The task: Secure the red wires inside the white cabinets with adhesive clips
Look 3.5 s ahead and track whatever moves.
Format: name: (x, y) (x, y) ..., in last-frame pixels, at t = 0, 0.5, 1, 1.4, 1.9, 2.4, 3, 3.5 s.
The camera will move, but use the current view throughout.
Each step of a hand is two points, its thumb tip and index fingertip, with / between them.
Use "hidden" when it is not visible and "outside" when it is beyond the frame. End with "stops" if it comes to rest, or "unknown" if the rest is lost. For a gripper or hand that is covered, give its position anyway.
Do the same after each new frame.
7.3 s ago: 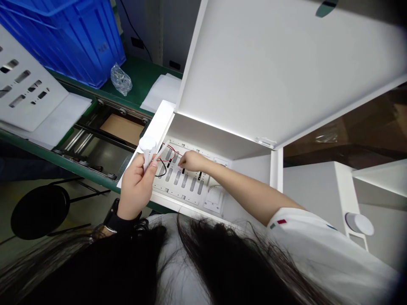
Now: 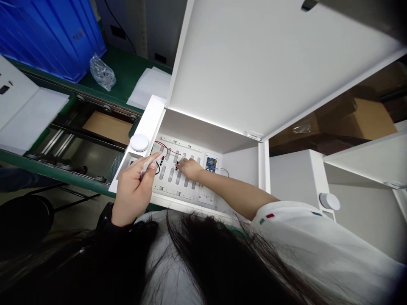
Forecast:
bunch of white adhesive clip strips: (146, 167) (152, 166) (151, 169) (153, 171) (154, 171) (157, 171) (156, 171) (154, 169)
left hand: (156, 164)/(159, 152) (160, 165)/(165, 154) (160, 168)/(165, 158) (163, 170)/(169, 163) (163, 170)/(171, 162) (164, 171)/(172, 164) (162, 171)/(169, 165) (160, 169)/(168, 161)
right hand: (183, 169)/(177, 166) (182, 168)/(173, 164) (191, 171)/(183, 167) (182, 169)/(172, 165) (184, 168)/(175, 165) (181, 167)/(174, 164) (193, 171)/(178, 166) (197, 173)/(181, 167)

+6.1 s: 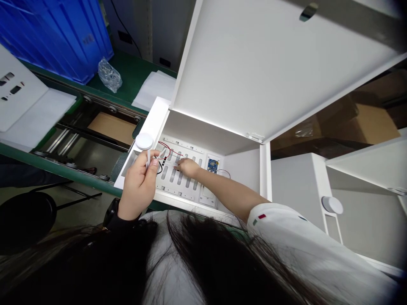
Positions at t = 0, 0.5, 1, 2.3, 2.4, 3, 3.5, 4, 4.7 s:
bunch of white adhesive clip strips: (150, 158) (152, 158) (152, 158) (154, 161) (154, 160) (159, 168) (164, 174) (159, 166) (149, 160)
white adhesive clip strip: hidden hidden hidden hidden hidden hidden (174, 173) (174, 167) (195, 171)
left hand: (157, 160)/(161, 156) (158, 161)/(161, 157) (158, 160)/(162, 156) (160, 162)/(163, 158) (160, 162)/(164, 158) (167, 168)/(169, 167) (177, 176)/(174, 171) (168, 164)/(168, 167) (156, 160)/(160, 153)
right hand: (176, 168)/(177, 168) (177, 168)/(176, 166) (185, 172)/(185, 173) (182, 170)/(175, 168) (182, 170)/(174, 168) (178, 161)/(176, 161) (181, 181)/(178, 175) (182, 171)/(172, 172) (202, 174)/(195, 173)

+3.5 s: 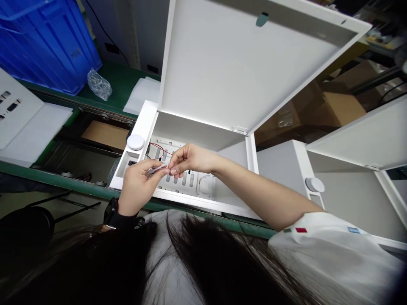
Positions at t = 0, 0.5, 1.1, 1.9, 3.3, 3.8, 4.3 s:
bunch of white adhesive clip strips: (156, 169) (151, 162) (141, 157) (148, 157) (150, 159) (159, 162) hidden
white adhesive clip strip: (165, 168) (165, 162) (189, 169) (188, 168) hidden hidden hidden
left hand: (168, 169)/(166, 166) (158, 159)/(159, 163) (147, 157)/(151, 150) (152, 158)/(156, 153) (153, 160)/(156, 155) (161, 165)/(165, 161) (168, 171)/(168, 172)
right hand: (172, 173)/(170, 170) (172, 164)/(164, 167) (197, 170)/(190, 171) (191, 169)/(186, 169) (195, 171)/(199, 171) (192, 165)/(191, 164) (176, 172)/(172, 171)

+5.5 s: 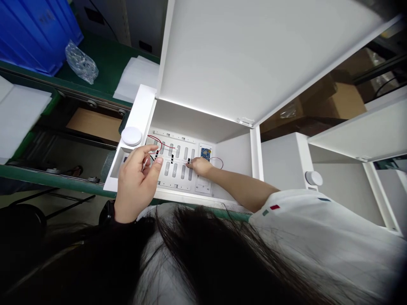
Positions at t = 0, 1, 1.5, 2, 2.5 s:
right hand: (192, 166)/(186, 165) (191, 166)/(183, 165) (195, 167)/(200, 165) (199, 170)/(185, 165) (189, 167)/(183, 164)

